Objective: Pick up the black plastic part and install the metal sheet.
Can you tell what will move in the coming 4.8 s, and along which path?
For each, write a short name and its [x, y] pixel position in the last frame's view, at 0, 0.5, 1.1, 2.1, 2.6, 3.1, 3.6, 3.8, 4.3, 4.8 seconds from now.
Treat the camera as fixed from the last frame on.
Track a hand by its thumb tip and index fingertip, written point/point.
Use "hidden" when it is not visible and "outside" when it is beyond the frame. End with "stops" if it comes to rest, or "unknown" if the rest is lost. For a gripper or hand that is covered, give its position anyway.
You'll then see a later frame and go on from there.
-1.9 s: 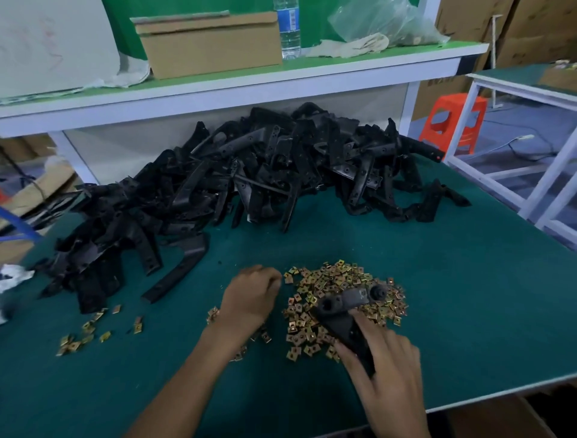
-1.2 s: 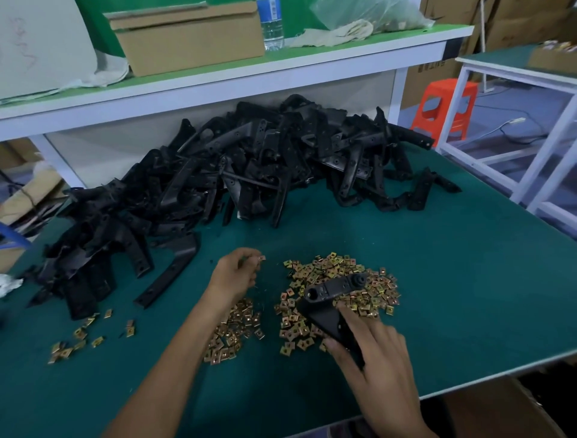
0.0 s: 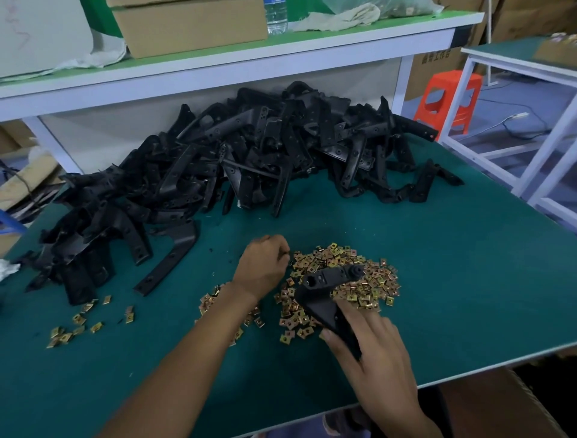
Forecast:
black angled plastic part: [325, 305] [318, 310] [305, 262] [306, 321] stops
small brass metal clip: hidden [260, 250] [280, 291] [280, 292] [283, 300] [275, 297] [266, 295] [262, 291] [273, 302] [276, 306]
left hand: [285, 252]/[286, 253] [255, 250]/[267, 244] [273, 294]/[281, 287] [275, 296]/[282, 290] [276, 304]/[283, 299] [252, 293]/[266, 285] [257, 299]/[266, 287] [256, 295]/[268, 289] [267, 304]/[271, 298] [288, 325]/[282, 296]
right hand: [327, 331]/[335, 299] [323, 338]/[330, 303] [280, 296]/[282, 292] [312, 345]/[321, 306] stops

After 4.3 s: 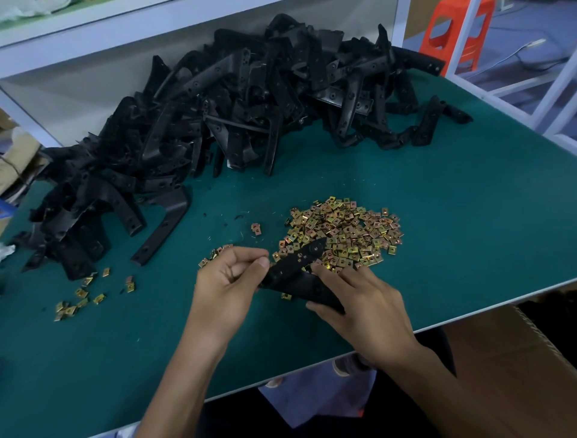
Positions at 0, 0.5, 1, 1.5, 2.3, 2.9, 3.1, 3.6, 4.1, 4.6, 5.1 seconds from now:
small brass metal clip: [270, 260] [273, 264] [277, 273] [278, 270] [279, 269] [278, 271] [278, 271] [276, 272] [276, 275] [281, 268] [287, 262]
small brass metal clip: hidden hidden hidden hidden hidden [273, 229] [287, 231] [296, 237] [301, 243] [306, 254] [305, 253]
left hand: [263, 262]/[267, 256] [287, 281]/[278, 253] [264, 235]/[269, 233] [278, 237]/[273, 243] [273, 267]/[284, 254] [268, 224]/[281, 219] [281, 230]/[293, 228] [293, 235]/[297, 226] [296, 241]/[305, 237] [303, 255]/[311, 252] [311, 263]/[305, 249]

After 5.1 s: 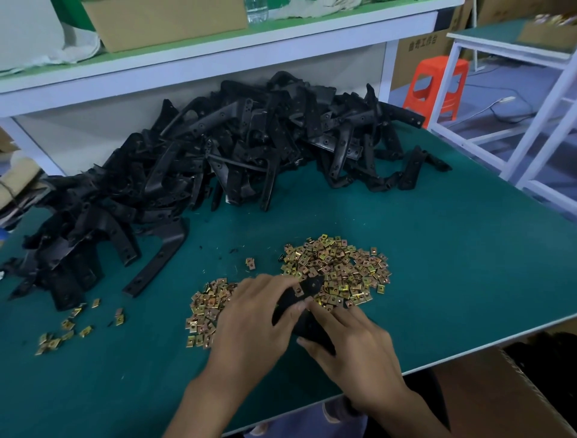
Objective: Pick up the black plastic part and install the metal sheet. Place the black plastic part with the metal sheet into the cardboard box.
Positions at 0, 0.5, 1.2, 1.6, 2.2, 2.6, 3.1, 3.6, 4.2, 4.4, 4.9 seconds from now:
black angled plastic part: [304, 314] [304, 305] [526, 402] hidden hidden hidden hidden hidden hidden hidden hidden
black angled plastic part: [167, 248] [167, 248] [167, 248] [167, 248] [166, 247] [181, 233] [361, 291] [337, 294] [321, 289] [315, 289] [307, 293]
small brass metal clip: [279, 298] [285, 292] [522, 356] hidden hidden hidden hidden hidden hidden hidden hidden
small brass metal clip: [298, 290] [311, 281] [569, 380] hidden hidden hidden hidden hidden hidden hidden hidden
small brass metal clip: hidden hidden hidden hidden hidden hidden hidden [270, 294] [283, 296] [283, 296] [292, 306]
left hand: [303, 301]/[298, 286] [290, 307]/[282, 292] [392, 361]/[403, 321] [296, 316]/[295, 290] [151, 272]/[149, 266] [180, 244]/[177, 254] [273, 290]/[275, 280] [270, 279]/[271, 278] [276, 298]/[288, 288] [278, 298]/[286, 284] [290, 302]/[289, 279]
right hand: [302, 339]/[310, 301] [308, 332]/[319, 297] outside/[545, 420] [537, 390]/outside [334, 326]/[332, 309] [334, 324]/[330, 311] [353, 303]/[360, 284] [322, 320]/[336, 278] [314, 317]/[335, 271] [312, 318]/[331, 271] [306, 323]/[319, 274]

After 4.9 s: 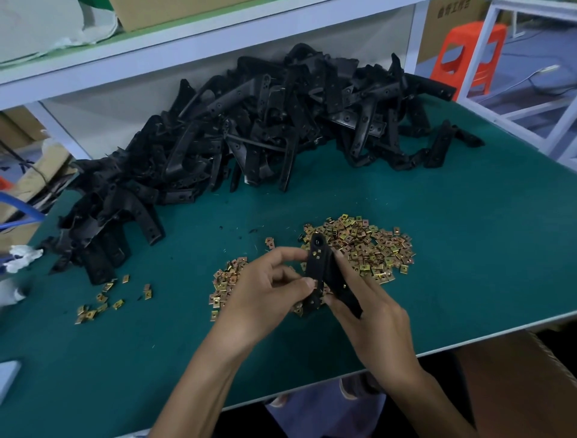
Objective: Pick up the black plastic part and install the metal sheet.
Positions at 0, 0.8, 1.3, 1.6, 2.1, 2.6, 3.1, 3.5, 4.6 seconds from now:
black angled plastic part: [328, 271] [341, 268] [335, 268] [333, 270] [330, 271] [330, 272] [330, 272] [331, 271] [319, 284]
small brass metal clip: [314, 284] [321, 277] [315, 281] [311, 284] [306, 285] [306, 287] [305, 287] [304, 287] [297, 300]
small brass metal clip: hidden hidden [291, 244] [306, 247] [306, 247] [307, 247] [299, 245] [303, 248] [300, 268]
left hand: [311, 279]/[310, 256] [293, 273]/[286, 271] [287, 247]/[303, 234] [299, 247]/[318, 237] [300, 249]/[304, 240] [303, 248]/[309, 241] [290, 245]/[303, 236] [295, 248]/[306, 242] [298, 268]/[301, 238]
right hand: [327, 301]/[341, 252] [334, 296]/[351, 250] [332, 298]/[347, 252] [330, 299]/[347, 252] [328, 300]/[343, 252] [325, 300]/[341, 251] [327, 301]/[345, 251] [326, 301]/[344, 250] [318, 308]/[324, 260]

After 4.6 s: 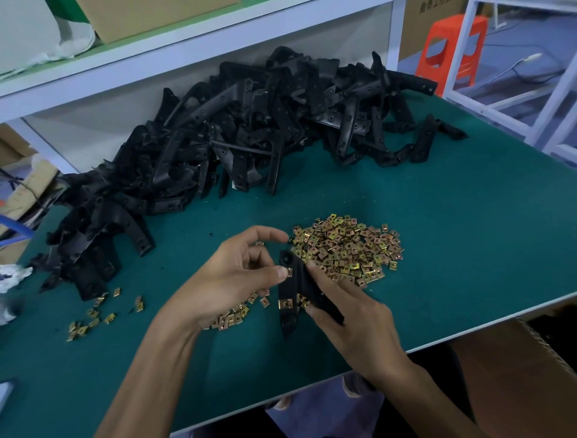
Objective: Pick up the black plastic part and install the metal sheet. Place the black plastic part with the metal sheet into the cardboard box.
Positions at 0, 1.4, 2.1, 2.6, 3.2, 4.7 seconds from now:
black angled plastic part: [132, 227] [132, 227] [132, 227] [129, 218] [348, 250] [326, 256]

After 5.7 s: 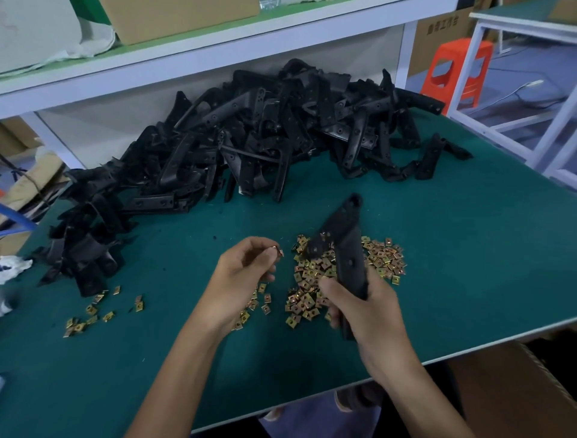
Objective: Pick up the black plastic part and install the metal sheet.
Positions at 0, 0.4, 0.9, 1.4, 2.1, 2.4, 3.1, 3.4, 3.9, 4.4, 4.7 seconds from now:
black angled plastic part: [347, 246] [289, 218] [310, 249] [314, 271] [332, 266] [341, 261] [328, 268] [327, 271] [325, 270] stops
small brass metal clip: [278, 252] [278, 270] [243, 260] [277, 274] [302, 271] [312, 264] [295, 278] [293, 280] [291, 281] [289, 283] [289, 285]
small brass metal clip: hidden hidden hidden hidden hidden hidden [277, 248] [281, 252] [281, 245] [293, 248] [294, 252]
left hand: [270, 251]/[279, 250] [268, 260]/[274, 261] [239, 265]/[243, 254] [274, 275]/[277, 266] [264, 262]/[277, 261] [286, 261]/[285, 257] [270, 247]/[274, 241] [284, 256]/[288, 239] [275, 249]/[284, 240] [284, 245]/[302, 249] [286, 248]/[300, 251]
right hand: [320, 281]/[334, 285] [279, 264]/[292, 252] [308, 286]/[319, 274] [313, 304]/[325, 266] [324, 302]/[335, 266] [330, 294]/[345, 261] [321, 306]/[334, 268] [320, 306]/[333, 267] [319, 308]/[330, 271] stops

